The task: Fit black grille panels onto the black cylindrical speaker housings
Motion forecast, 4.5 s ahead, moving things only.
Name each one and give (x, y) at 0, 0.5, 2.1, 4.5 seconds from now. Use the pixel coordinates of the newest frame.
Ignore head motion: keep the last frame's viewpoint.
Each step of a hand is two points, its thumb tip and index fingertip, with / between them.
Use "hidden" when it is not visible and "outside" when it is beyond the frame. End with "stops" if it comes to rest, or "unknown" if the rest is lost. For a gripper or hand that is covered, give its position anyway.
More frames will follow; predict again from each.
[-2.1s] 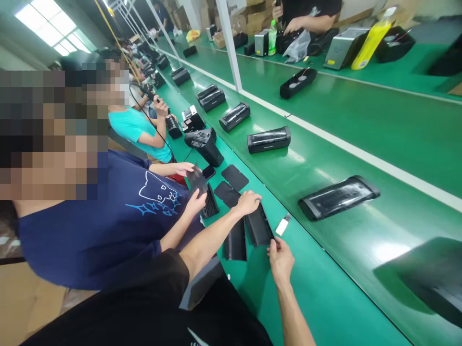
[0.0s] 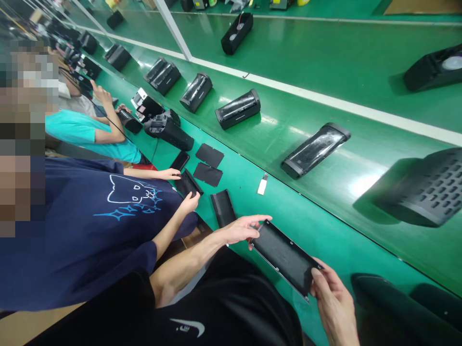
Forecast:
black curved grille panel: (286, 258) (286, 258) (287, 255) (268, 236)
left hand: (259, 238)/(272, 218) (259, 240)/(272, 218) (264, 231)/(273, 222) (264, 214)/(284, 231)
right hand: (313, 268)/(312, 261) (312, 266)/(312, 260) (322, 265)/(318, 259) (307, 279)/(347, 240)

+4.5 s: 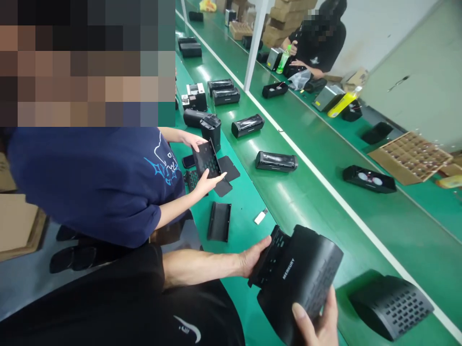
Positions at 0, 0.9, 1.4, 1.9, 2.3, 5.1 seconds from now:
black curved grille panel: (268, 257) hidden hidden hidden hidden (359, 242)
black cylindrical speaker housing: (302, 284) (266, 281) (290, 300) (326, 342) (326, 327) (351, 244)
left hand: (270, 237)/(285, 257) (272, 247)/(283, 269) (281, 253)/(278, 252) (276, 281)/(290, 255) (266, 260)/(270, 255) (243, 191)/(241, 188)

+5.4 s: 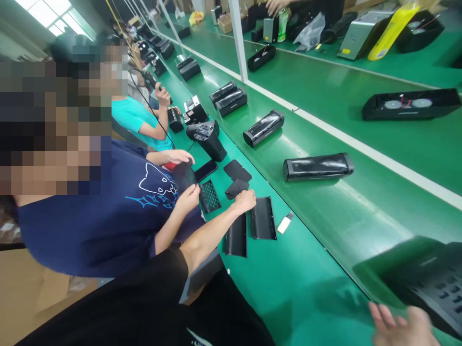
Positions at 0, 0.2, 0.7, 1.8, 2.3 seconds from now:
black curved grille panel: (263, 218) (263, 218) (304, 303) (307, 329) (308, 329)
left hand: (255, 198)/(254, 199) (255, 202)/(256, 203) (276, 261)/(277, 253) (285, 289)/(277, 285) (286, 292)/(277, 281)

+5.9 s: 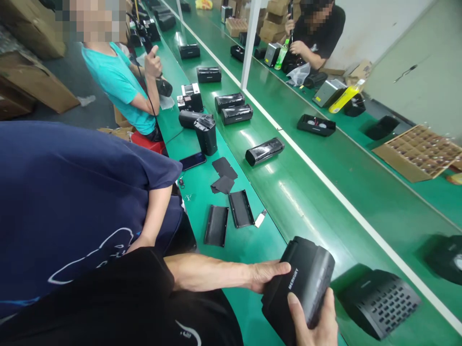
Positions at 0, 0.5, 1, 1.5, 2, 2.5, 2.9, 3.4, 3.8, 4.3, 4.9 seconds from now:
black cylindrical speaker housing: (299, 288) (305, 287) (311, 273) (330, 304) (341, 317) (357, 328) (331, 341) outside outside outside (258, 318)
right hand: (292, 294)/(329, 288) (294, 303)/(334, 292) (281, 295)/(326, 311) (294, 334)/(315, 322) (291, 335)/(315, 327) (278, 307)/(315, 304) (259, 327)/(283, 296) outside outside outside (261, 321)/(252, 316)

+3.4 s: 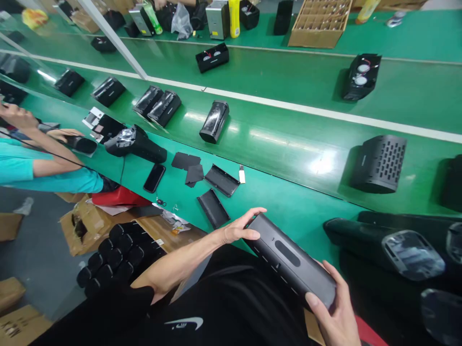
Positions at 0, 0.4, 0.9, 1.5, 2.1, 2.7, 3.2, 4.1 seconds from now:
black curved grille panel: hidden hidden hidden (270, 252) (257, 222) (292, 167) (296, 160) (307, 139)
black cylindrical speaker housing: (290, 259) (283, 277) (330, 300) (266, 254) (247, 216) (280, 155) (283, 144) (283, 144)
black curved grille panel: (222, 180) (222, 180) (222, 180) (222, 180) (222, 180) (222, 180) (222, 180) (251, 214)
left hand: (259, 238)/(266, 210) (259, 242)/(263, 218) (270, 245)/(264, 225) unknown
right hand: (309, 285)/(323, 262) (309, 285)/(317, 266) (323, 276)/(318, 251) (292, 248)/(287, 250) (284, 239)/(281, 234) (307, 187)/(303, 189) unknown

